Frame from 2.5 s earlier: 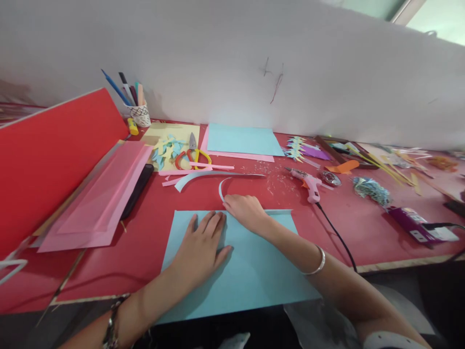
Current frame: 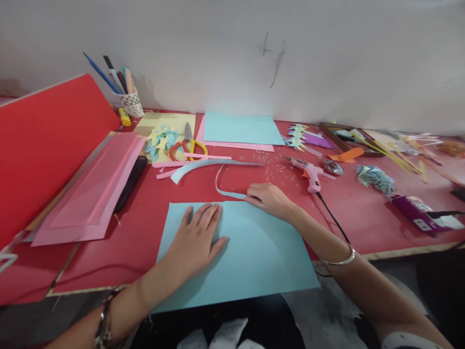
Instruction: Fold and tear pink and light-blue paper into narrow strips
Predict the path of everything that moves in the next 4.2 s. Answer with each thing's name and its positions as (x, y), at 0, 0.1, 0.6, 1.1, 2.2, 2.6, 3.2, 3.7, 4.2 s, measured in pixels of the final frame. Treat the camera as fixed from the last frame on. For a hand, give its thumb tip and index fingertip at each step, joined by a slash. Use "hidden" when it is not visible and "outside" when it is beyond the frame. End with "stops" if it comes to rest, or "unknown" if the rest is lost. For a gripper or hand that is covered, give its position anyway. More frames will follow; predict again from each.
right hand: (244, 198)/(251, 203) (244, 199)/(251, 203) (249, 197)/(258, 203) (253, 195)/(263, 202) (260, 197)/(270, 203) (263, 197)/(274, 201) (268, 197)/(276, 202) (272, 196)/(278, 201) (274, 194)/(282, 200)

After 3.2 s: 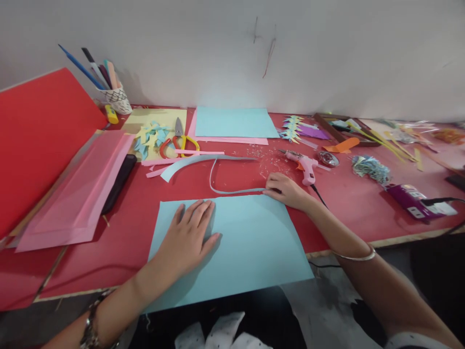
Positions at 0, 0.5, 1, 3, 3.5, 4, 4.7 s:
light-blue paper sheet: (227, 247) (227, 247) (228, 247) (225, 236) (241, 109) (226, 119) (224, 120)
left hand: (216, 231)/(214, 206) (216, 231)/(214, 206) (216, 231)/(214, 206) (200, 283)/(223, 272) (182, 221)/(180, 197) (184, 225)/(186, 203) (186, 227)/(192, 208)
right hand: (262, 191)/(271, 196) (266, 190)/(272, 194) (268, 188)/(277, 194) (280, 221)/(275, 221) (287, 134)/(298, 136) (258, 122)/(261, 116) (219, 166)/(218, 163)

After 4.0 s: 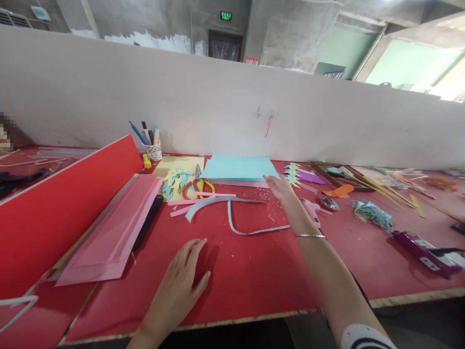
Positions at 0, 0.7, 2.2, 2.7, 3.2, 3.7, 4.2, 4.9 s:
narrow light-blue paper strip: (243, 234) (242, 233) (249, 235) (244, 230) (236, 231) (234, 231) (234, 237) (236, 228)
left hand: (201, 266)/(205, 243) (203, 268)/(208, 248) (245, 220)/(252, 240) (242, 230)/(244, 241) (238, 226)/(232, 240) (236, 219)/(235, 229) (235, 222)/(230, 237) (230, 231)/(231, 237)
right hand: (264, 172)/(266, 167) (232, 208)/(231, 205) (251, 208)/(231, 204) (243, 211)/(231, 224) (242, 229)/(235, 230) (239, 229)/(236, 231) (239, 236)/(237, 236) (241, 229)/(244, 235)

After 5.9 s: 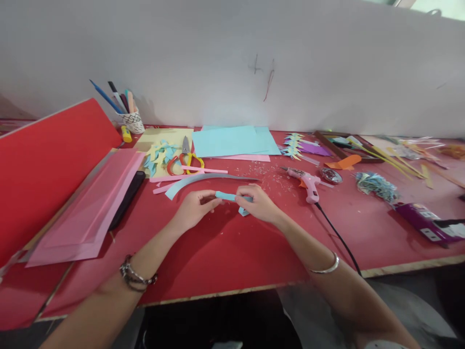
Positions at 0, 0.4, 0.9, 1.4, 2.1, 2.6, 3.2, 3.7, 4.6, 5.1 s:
narrow light-blue paper strip: (227, 197) (227, 199) (226, 200) (226, 199) (222, 190) (223, 180) (223, 182) (225, 196) stops
left hand: (223, 200)/(226, 202) (222, 199)/(223, 207) (224, 200)/(228, 205) (224, 201)/(230, 204) (207, 185)/(212, 192) (197, 179)/(204, 183) (200, 181)/(207, 185) (220, 197)/(224, 200) stops
right hand: (235, 198)/(242, 207) (232, 199)/(239, 209) (227, 201)/(233, 213) (229, 199)/(235, 214) (235, 193)/(242, 205) (248, 178)/(246, 184) (244, 181)/(244, 179) (230, 196)/(230, 205) stops

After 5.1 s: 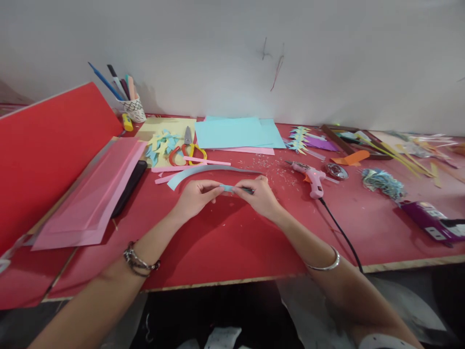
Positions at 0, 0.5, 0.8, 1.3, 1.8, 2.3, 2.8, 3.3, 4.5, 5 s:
narrow light-blue paper strip: (227, 188) (229, 184) (226, 180) (227, 173) (226, 171) (228, 171) (224, 171) (213, 188) (214, 181) (214, 181)
wide light-blue paper strip: (210, 168) (210, 168) (210, 168) (210, 168) (210, 168) (210, 168) (210, 168) (210, 168) (238, 210) (230, 228)
left hand: (225, 188)/(228, 192) (216, 180)/(218, 185) (210, 176)/(212, 178) (202, 171)/(205, 171) (200, 168)/(202, 167) (201, 169)/(203, 167) (190, 163)/(192, 171) (234, 208)/(239, 193) (214, 211)/(223, 209) (216, 230)/(218, 232)
right hand: (231, 188)/(231, 197) (235, 189)/(235, 195) (241, 182)/(240, 189) (248, 173)/(249, 179) (250, 171)/(249, 176) (256, 171)/(262, 180) (254, 173)/(261, 182) (240, 183)/(247, 190) (250, 211)/(249, 215) (232, 231)/(229, 230)

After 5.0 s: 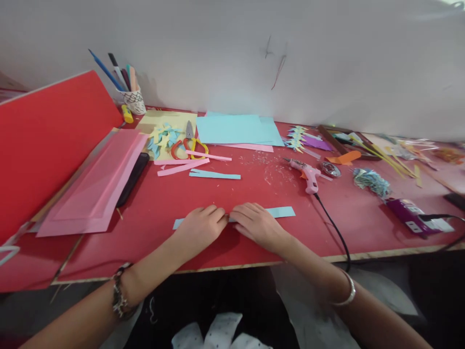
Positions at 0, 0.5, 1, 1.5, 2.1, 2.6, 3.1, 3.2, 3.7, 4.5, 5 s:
wide light-blue paper strip: (232, 219) (226, 222) (218, 226) (217, 226) (217, 226) (216, 225) (217, 225) (217, 225) (217, 224) (220, 224) (221, 224)
left hand: (218, 221)/(220, 223) (205, 225)/(203, 231) (202, 229)/(200, 234) (199, 226)/(193, 233) (198, 225)/(192, 233) (193, 225)/(188, 229) (186, 223)/(186, 228) (182, 224)/(185, 226) (197, 247)/(211, 228) (225, 261)/(213, 229) (208, 264)/(201, 230)
right hand: (234, 221)/(230, 221) (236, 222)/(235, 228) (221, 227)/(223, 234) (220, 224)/(225, 228) (219, 221)/(226, 227) (219, 221)/(226, 226) (219, 221)/(226, 226) (220, 221)/(226, 226) (218, 223)/(223, 226) (219, 221)/(223, 224) (222, 222)/(228, 224)

